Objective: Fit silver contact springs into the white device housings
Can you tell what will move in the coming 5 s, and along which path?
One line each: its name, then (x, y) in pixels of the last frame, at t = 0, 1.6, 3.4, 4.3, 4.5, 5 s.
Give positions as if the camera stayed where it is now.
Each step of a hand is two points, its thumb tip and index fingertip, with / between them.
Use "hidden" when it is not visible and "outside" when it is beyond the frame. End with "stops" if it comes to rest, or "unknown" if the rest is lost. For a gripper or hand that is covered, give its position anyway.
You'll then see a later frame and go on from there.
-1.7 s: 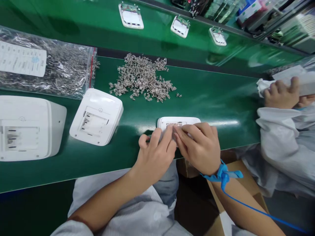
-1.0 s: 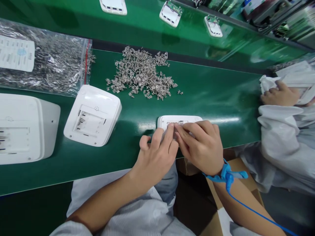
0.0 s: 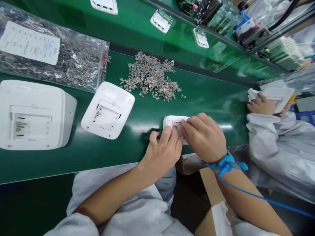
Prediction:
white device housing: (180, 127) (185, 130) (104, 128) (96, 105) stops
left hand: (174, 143)/(175, 140) (174, 144)/(173, 141) (83, 128)/(53, 126) (187, 94)/(189, 91) (188, 94)/(187, 94) (189, 95)/(187, 96)
right hand: (185, 125)/(183, 130) (227, 116)/(229, 125) (209, 119)/(203, 120) (190, 92)/(189, 93) (194, 94)/(190, 93) (198, 93)/(192, 87)

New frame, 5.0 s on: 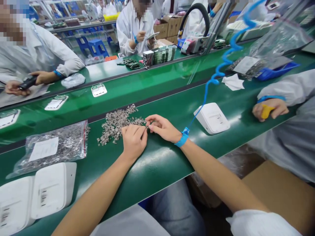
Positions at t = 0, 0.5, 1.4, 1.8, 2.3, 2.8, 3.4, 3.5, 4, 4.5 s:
left hand: (145, 129)/(146, 130) (148, 130)/(149, 132) (148, 130)/(148, 133) (148, 130)/(148, 132) (148, 129)/(147, 132) (148, 129)/(147, 130) (148, 131)/(148, 126) stops
right hand: (147, 127)/(145, 123) (149, 128)/(148, 126) (149, 130)/(151, 127) stops

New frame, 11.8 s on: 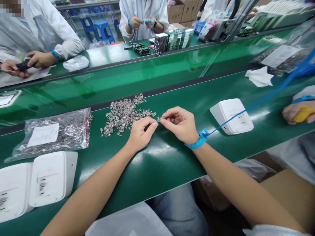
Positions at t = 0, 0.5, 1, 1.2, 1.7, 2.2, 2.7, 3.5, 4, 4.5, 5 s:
silver contact spring: (158, 120) (157, 123) (160, 121) (159, 123) (160, 126) hidden hidden hidden hidden hidden hidden
left hand: (157, 123)/(157, 129) (153, 125)/(155, 129) (160, 125)/(158, 127) (158, 125)/(159, 128) (161, 127)/(158, 134) (153, 123)/(154, 129) (154, 127)/(153, 135) (152, 126)/(151, 133) (152, 127)/(151, 134) (157, 130)/(157, 136) (158, 127)/(163, 125)
right hand: (160, 120)/(163, 118) (161, 121)/(159, 121) (162, 120)/(159, 120) (161, 123)/(158, 122) (162, 131)/(160, 127) (153, 116)/(161, 127) (156, 131)/(156, 129) (154, 130)/(156, 133) (156, 131)/(150, 129) (160, 120)/(163, 122) (168, 108)/(168, 110)

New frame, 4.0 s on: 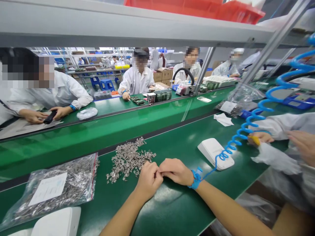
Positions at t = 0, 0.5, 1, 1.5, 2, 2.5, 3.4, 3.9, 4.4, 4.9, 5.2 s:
white device housing: (216, 154) (216, 154) (216, 154) (209, 151) (181, 178) (176, 182) (176, 180) (177, 181) (178, 182) (178, 182) (178, 221)
left hand: (156, 169)/(156, 176) (161, 172)/(162, 178) (161, 168)/(165, 166) (166, 173)/(164, 157) (182, 201)/(181, 182) (170, 179)/(167, 176) (175, 186)/(172, 181) (175, 185)/(175, 179) (178, 189)/(174, 185) (182, 194)/(174, 188) outside/(165, 231)
right hand: (160, 173)/(155, 172) (162, 163)/(165, 164) (166, 151)/(166, 152) (206, 148)/(203, 142) (185, 165)/(184, 167) (174, 171)/(175, 174) (182, 183)/(176, 177) (181, 179)/(177, 177) (179, 170)/(182, 174) (179, 170)/(182, 174) (179, 162)/(182, 163)

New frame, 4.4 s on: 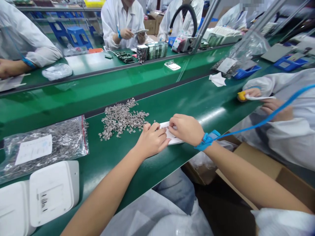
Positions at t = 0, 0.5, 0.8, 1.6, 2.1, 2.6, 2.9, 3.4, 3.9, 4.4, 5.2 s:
white device housing: (169, 133) (168, 134) (168, 161) (79, 200) outside hidden hidden hidden hidden hidden hidden
left hand: (169, 139)/(165, 137) (172, 141)/(165, 139) (168, 174)/(156, 167) (106, 197)/(89, 188) (106, 140)/(100, 132) (138, 120)/(142, 117) (139, 121)/(142, 120) (145, 123)/(146, 120) (141, 122)/(146, 118) (139, 121)/(140, 122) (138, 123)/(139, 124)
right hand: (171, 125)/(173, 128) (170, 125)/(172, 128) (172, 117)/(174, 118) (158, 115)/(158, 115) (149, 108)/(146, 107) (141, 118)/(139, 121) (143, 119)/(146, 126) (142, 109)/(148, 121) (138, 114)/(146, 123) (139, 121)/(147, 128) (142, 122)/(145, 131)

